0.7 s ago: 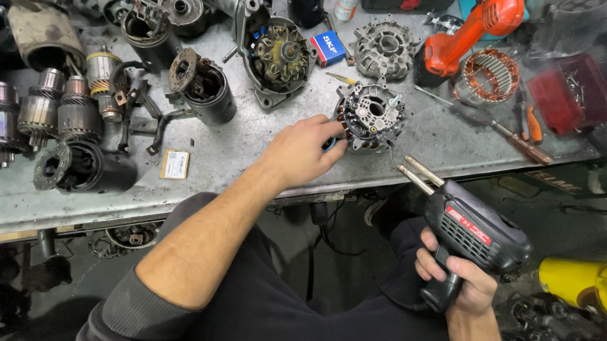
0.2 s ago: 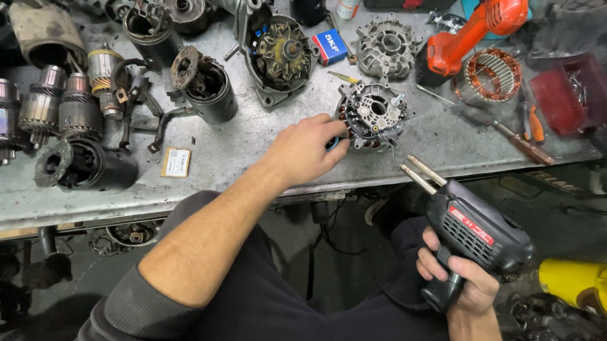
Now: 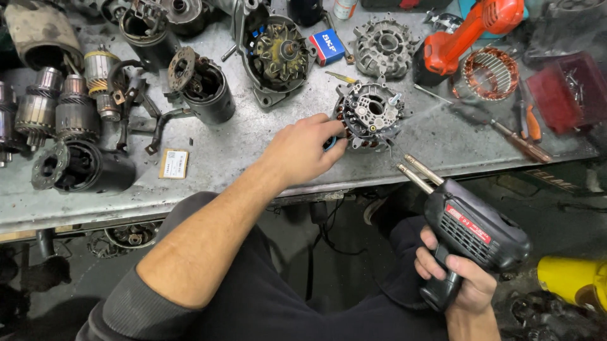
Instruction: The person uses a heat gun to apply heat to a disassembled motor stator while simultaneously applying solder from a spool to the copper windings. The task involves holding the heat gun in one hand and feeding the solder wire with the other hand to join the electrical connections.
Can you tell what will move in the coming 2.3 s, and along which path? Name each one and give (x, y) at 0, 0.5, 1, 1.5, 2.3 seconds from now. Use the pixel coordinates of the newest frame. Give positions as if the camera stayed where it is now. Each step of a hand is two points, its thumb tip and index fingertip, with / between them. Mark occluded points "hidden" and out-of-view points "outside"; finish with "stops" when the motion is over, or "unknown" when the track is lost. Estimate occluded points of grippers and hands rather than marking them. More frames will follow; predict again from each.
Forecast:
left hand: (342, 146)/(338, 138) (342, 146)/(339, 138) (342, 146)/(341, 137) (343, 147)/(342, 138) (341, 132)/(335, 128)
right hand: (456, 263)/(440, 214) (455, 263)/(440, 214) (456, 263)/(441, 213) (457, 263)/(442, 212) (470, 265)/(440, 219)

